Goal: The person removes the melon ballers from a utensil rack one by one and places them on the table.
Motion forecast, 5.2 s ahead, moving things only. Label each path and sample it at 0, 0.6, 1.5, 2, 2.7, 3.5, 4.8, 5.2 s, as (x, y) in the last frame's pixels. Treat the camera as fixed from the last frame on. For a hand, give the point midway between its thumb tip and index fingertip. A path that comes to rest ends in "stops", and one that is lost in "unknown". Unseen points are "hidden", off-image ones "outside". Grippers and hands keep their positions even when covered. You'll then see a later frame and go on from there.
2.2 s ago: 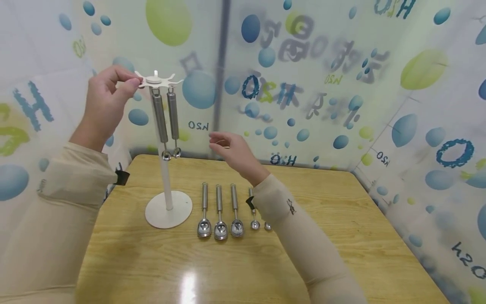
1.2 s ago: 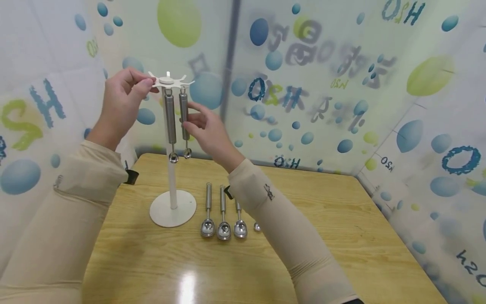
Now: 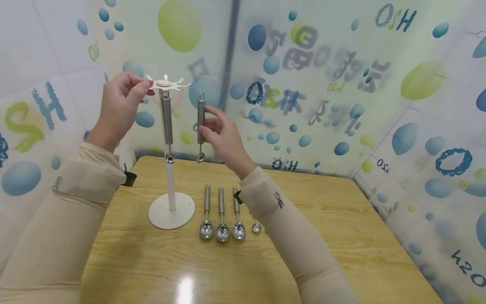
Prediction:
steel melon baller: (201, 127) (231, 147) (254, 166) (266, 170) (277, 182) (285, 199) (282, 211) (282, 212)
right hand: (196, 116) (227, 135) (250, 156) (262, 163) (273, 172) (279, 188) (276, 203) (276, 205)

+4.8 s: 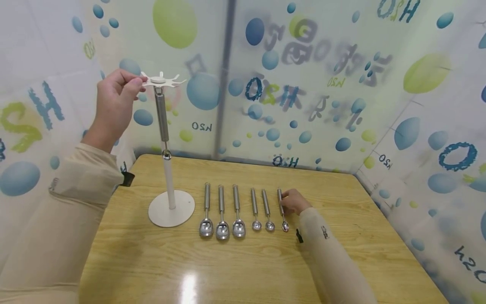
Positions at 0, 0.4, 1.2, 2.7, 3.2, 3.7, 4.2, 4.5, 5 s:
steel melon baller: (163, 122) (163, 122) (163, 122) (162, 125) (162, 126) (169, 130) (199, 142) (219, 144) (238, 147)
right hand: (277, 201) (276, 203) (265, 179) (159, 123) (160, 121) (167, 125) (196, 135) (217, 137) (236, 140)

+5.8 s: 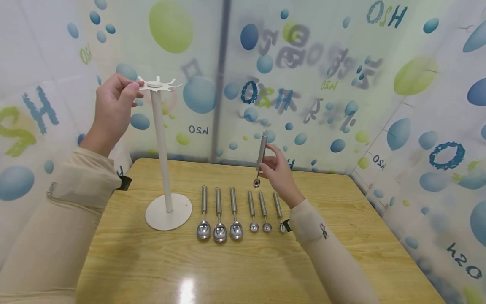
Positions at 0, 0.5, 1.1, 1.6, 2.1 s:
steel melon baller: (260, 160) (278, 170) (286, 186) (290, 205) (291, 212)
right hand: (259, 153) (276, 165) (284, 179) (286, 198) (287, 207)

